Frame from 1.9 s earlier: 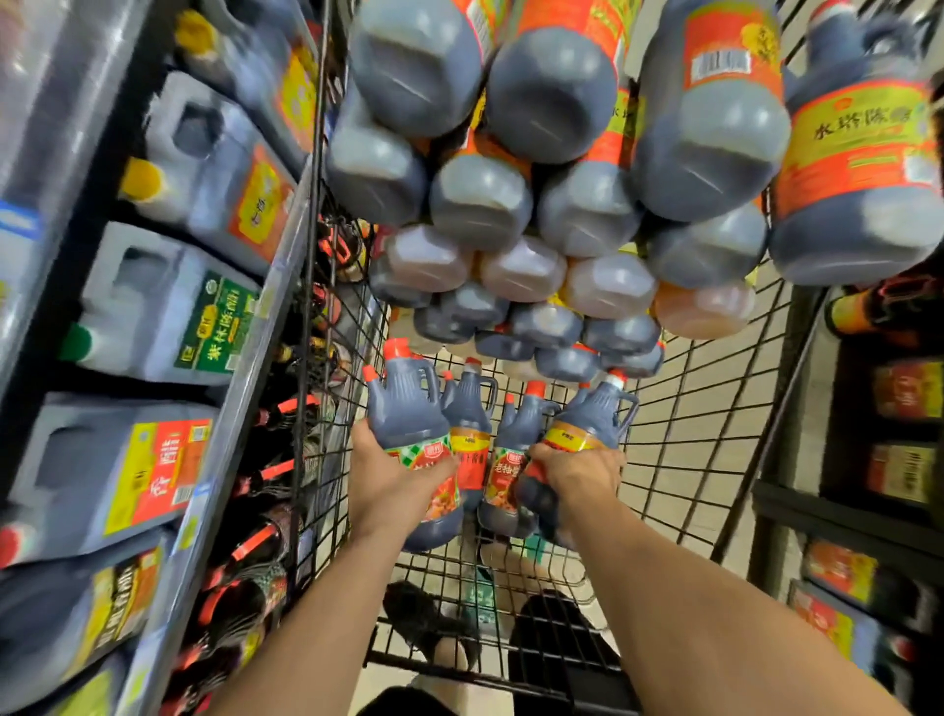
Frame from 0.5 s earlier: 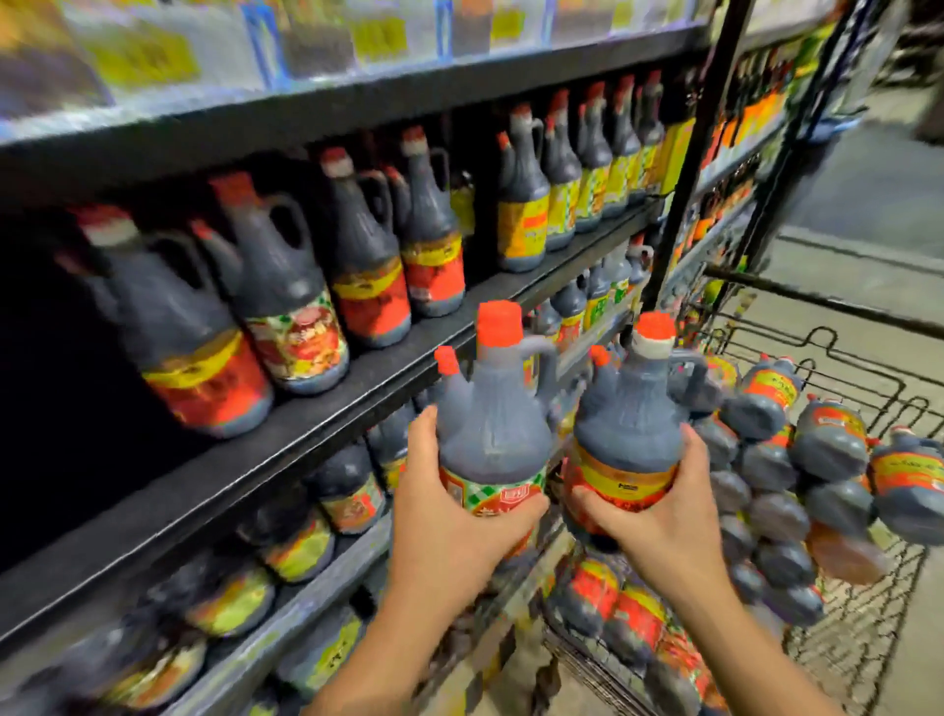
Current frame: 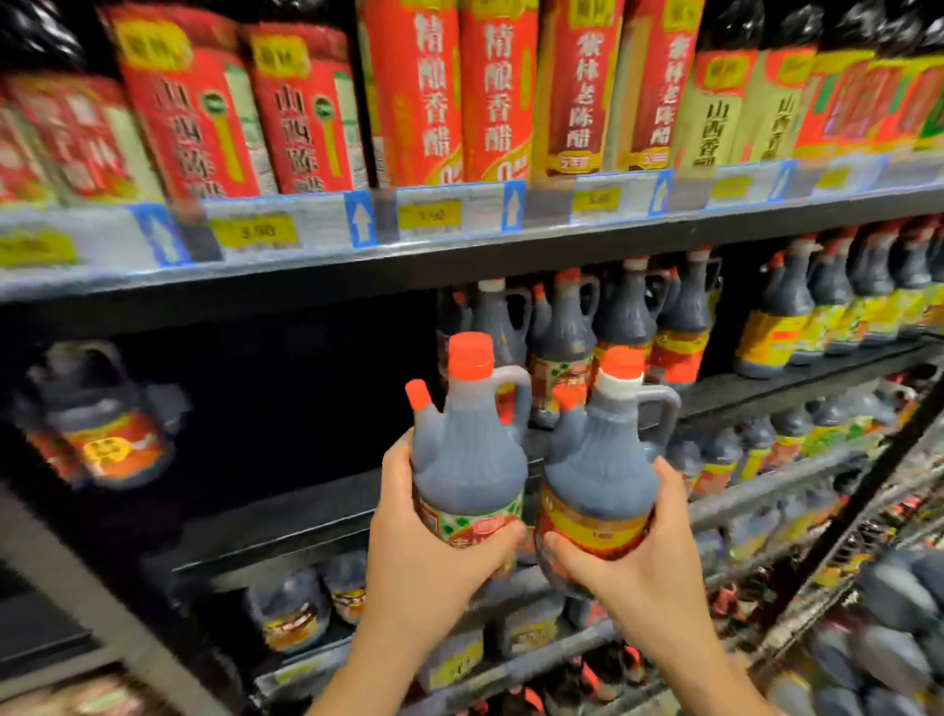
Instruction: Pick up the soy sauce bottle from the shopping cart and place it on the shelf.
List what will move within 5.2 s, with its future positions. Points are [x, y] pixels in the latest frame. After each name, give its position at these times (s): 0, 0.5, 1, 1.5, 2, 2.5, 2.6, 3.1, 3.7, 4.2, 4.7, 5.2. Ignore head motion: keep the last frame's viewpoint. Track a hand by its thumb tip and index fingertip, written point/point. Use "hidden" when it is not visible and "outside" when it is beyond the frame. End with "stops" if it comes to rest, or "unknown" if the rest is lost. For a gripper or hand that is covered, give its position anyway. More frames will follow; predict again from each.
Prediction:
soy sauce bottle with green-patterned label: [469, 465] [321, 445] [314, 411] [320, 384] [335, 373] stops
soy sauce bottle with red-yellow label: [597, 480] [437, 422] [404, 393] [402, 369] [410, 361] stops
left hand: [525, 530]/[447, 424] [383, 479]/[299, 409] [359, 434]/[285, 374] [357, 406]/[292, 352] [373, 390]/[319, 343] [368, 406]/[284, 353] [366, 412]/[282, 369] [593, 490]/[560, 431] [906, 700]/[867, 631] outside outside outside
right hand: [549, 547]/[616, 455] [401, 481]/[461, 391] [374, 437]/[432, 371] [368, 400]/[428, 386] [388, 380]/[424, 395] [391, 390]/[434, 383] [401, 401]/[435, 378] [628, 492]/[643, 457] outside outside outside outside

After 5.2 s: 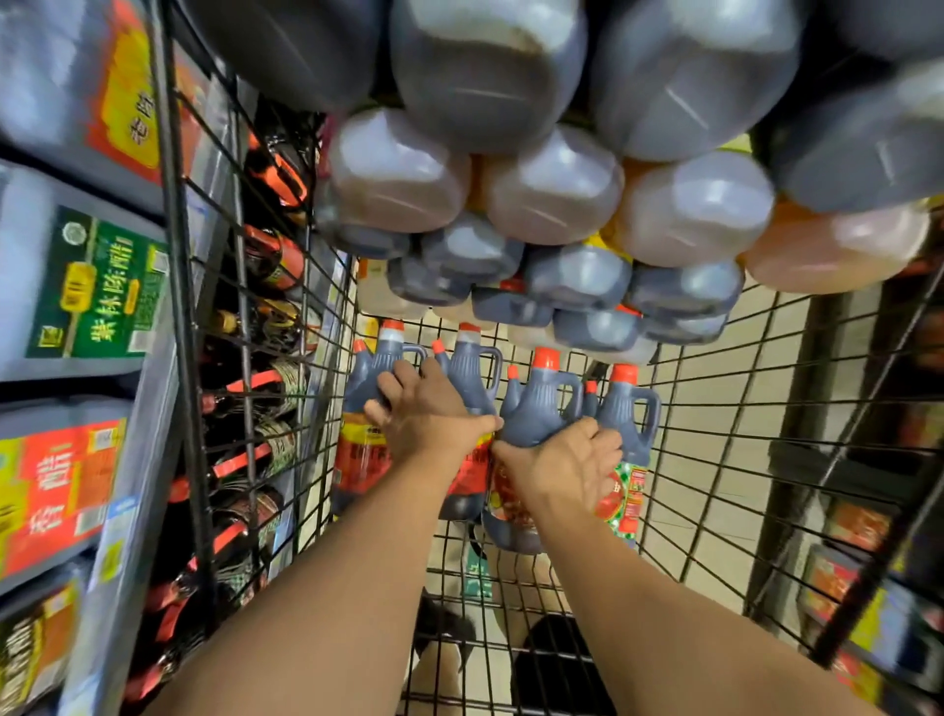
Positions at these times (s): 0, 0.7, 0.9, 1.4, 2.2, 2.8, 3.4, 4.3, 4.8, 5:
soy sauce bottle with red-yellow label: [466, 425] [481, 429] [490, 428] [480, 444] hidden hidden hidden hidden hidden hidden
soy sauce bottle with green-patterned label: [529, 450] [603, 433] [634, 436] [648, 436] hidden hidden hidden hidden hidden hidden
left hand: [501, 416]/[435, 374] [498, 429]/[453, 383] [526, 448]/[462, 374] [525, 467]/[471, 392] unknown
right hand: [491, 437]/[574, 428] [557, 461]/[646, 419] [589, 466]/[682, 421] [603, 482]/[712, 439] unknown

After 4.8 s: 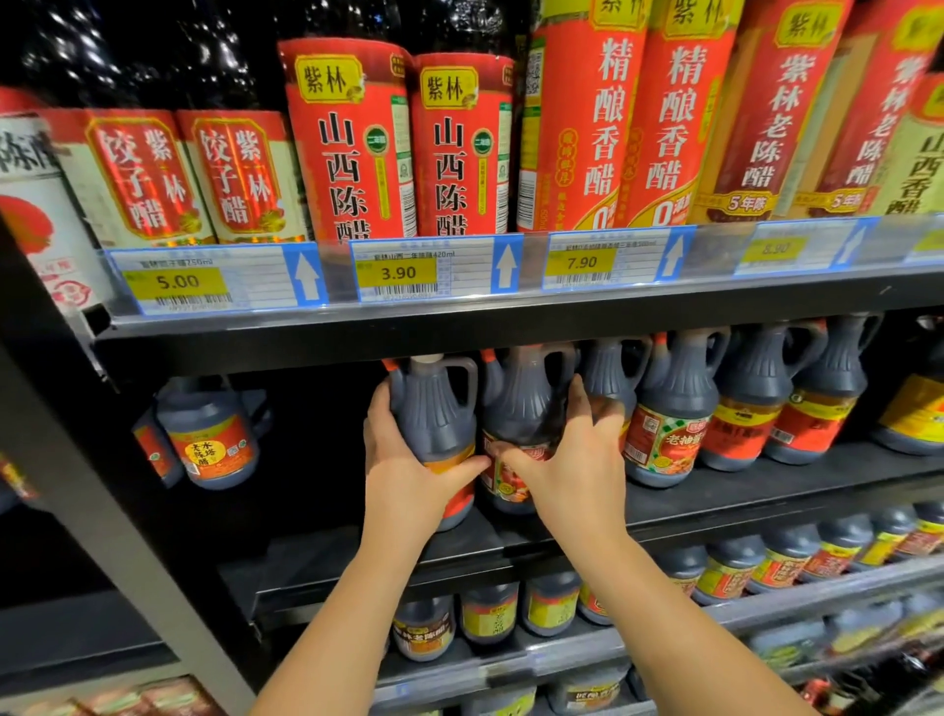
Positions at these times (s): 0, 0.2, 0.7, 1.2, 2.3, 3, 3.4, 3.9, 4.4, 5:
soy sauce bottle with red-yellow label: outside outside outside outside outside outside outside outside outside [701, 567]
left hand: [492, 461]/[397, 375] [492, 459]/[400, 374] [487, 528]/[386, 435] [742, 672]/[703, 592] outside outside outside outside outside [786, 688]/[677, 518]
right hand: [492, 443]/[576, 371] [493, 444]/[575, 372] [530, 474]/[590, 418] [837, 688]/[887, 658] outside outside outside outside outside [825, 704]/outside

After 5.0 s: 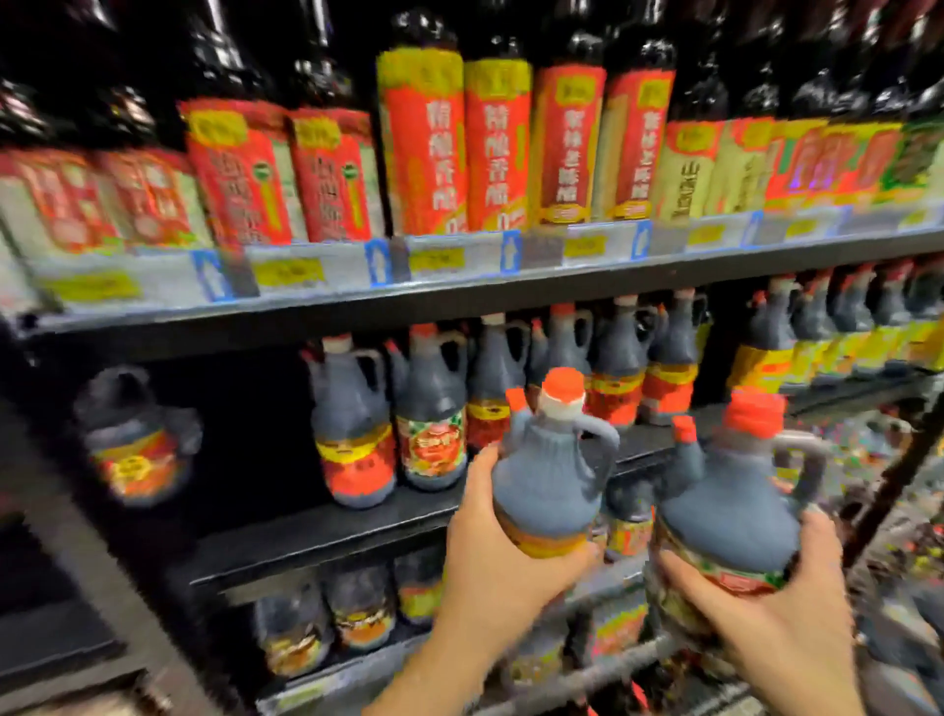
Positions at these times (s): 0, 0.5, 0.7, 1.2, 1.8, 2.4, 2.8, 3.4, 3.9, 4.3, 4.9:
soy sauce bottle with red-yellow label: [549, 480] [303, 503] [258, 486] [249, 431] [266, 411] [245, 414] [245, 414] hidden hidden hidden hidden
soy sauce bottle with green-patterned label: [726, 524] [485, 496] [447, 495] [456, 489] [454, 482] [409, 486] [298, 476] [258, 447] [266, 440] [258, 442] [269, 458]
left hand: [605, 554]/[530, 446] [370, 534]/[277, 467] [332, 513]/[230, 461] [303, 438]/[206, 415] [295, 413]/[225, 380] [285, 464]/[202, 438] [123, 545]/[49, 512] [160, 545]/[91, 491] [159, 549]/[95, 490] [168, 552]/[90, 494] [244, 585]/[197, 529]
right hand: [654, 579]/[728, 502] [439, 563]/[496, 459] [401, 564]/[457, 455] [419, 556]/[454, 446] [418, 536]/[459, 440] [365, 554]/[427, 439] [241, 546]/[318, 441] [200, 490]/[292, 409] [212, 481]/[292, 447] [209, 518]/[292, 478] [281, 540]/[320, 474]

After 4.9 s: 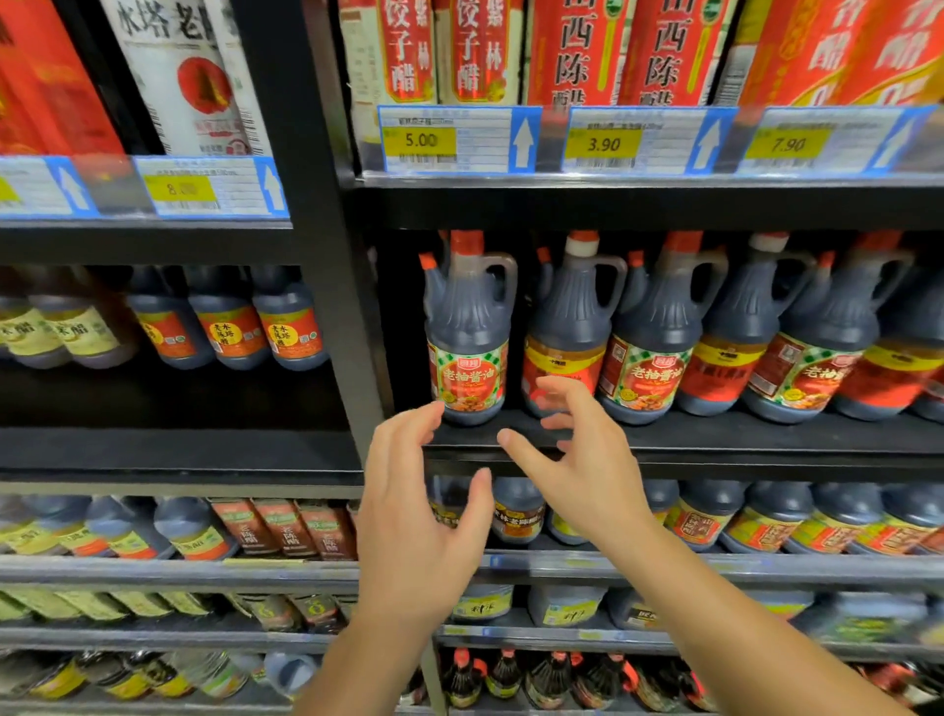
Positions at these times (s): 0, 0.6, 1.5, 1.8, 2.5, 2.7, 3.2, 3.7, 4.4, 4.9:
left hand: [482, 467]/[447, 404] [774, 567]/[774, 499] outside outside outside outside outside outside outside outside
right hand: [500, 433]/[536, 380] [838, 553]/[885, 524] outside outside outside outside outside outside outside outside

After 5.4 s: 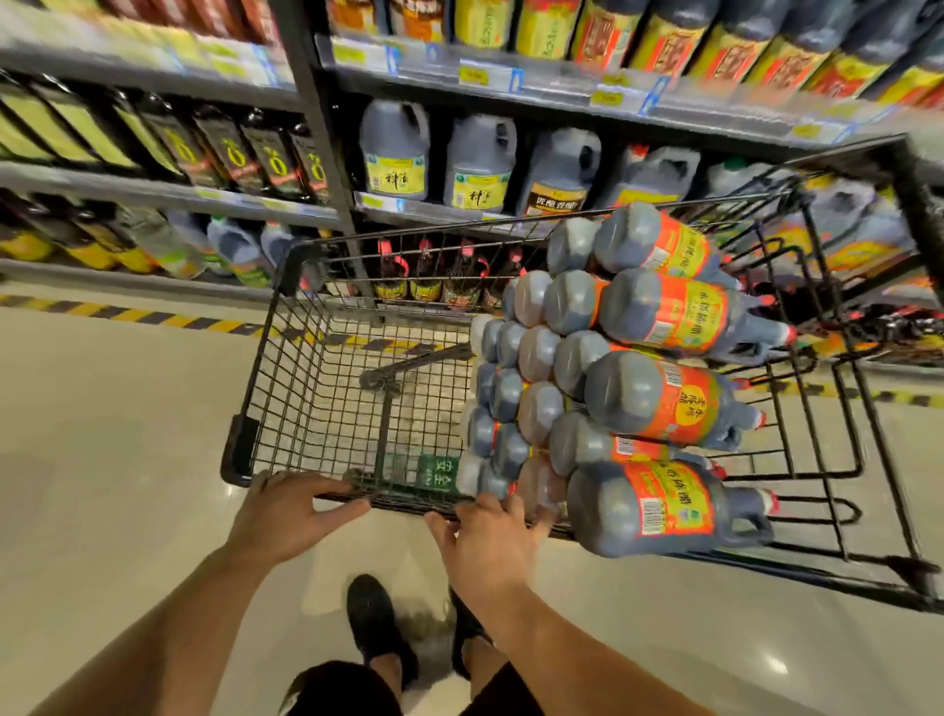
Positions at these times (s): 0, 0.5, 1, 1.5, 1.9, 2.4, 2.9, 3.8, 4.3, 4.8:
black wire shopping cart: [516, 384] [451, 363] [379, 342] [323, 336] [321, 331] [323, 324] [332, 344] stops
left hand: [366, 502]/[352, 489] [257, 475]/[261, 468] [138, 444]/[155, 437] [49, 425]/[75, 423] [21, 419]/[54, 418] outside outside outside/[40, 66] [144, 115]/[211, 112] [351, 240]/[405, 211]
right hand: [433, 509]/[459, 524] [320, 484]/[359, 499] [192, 450]/[248, 458] [105, 430]/[168, 447] [90, 429]/[164, 430] [24, 401]/[72, 397] outside/[19, 240] outside [59, 274]/[92, 324] [313, 345]/[352, 449]

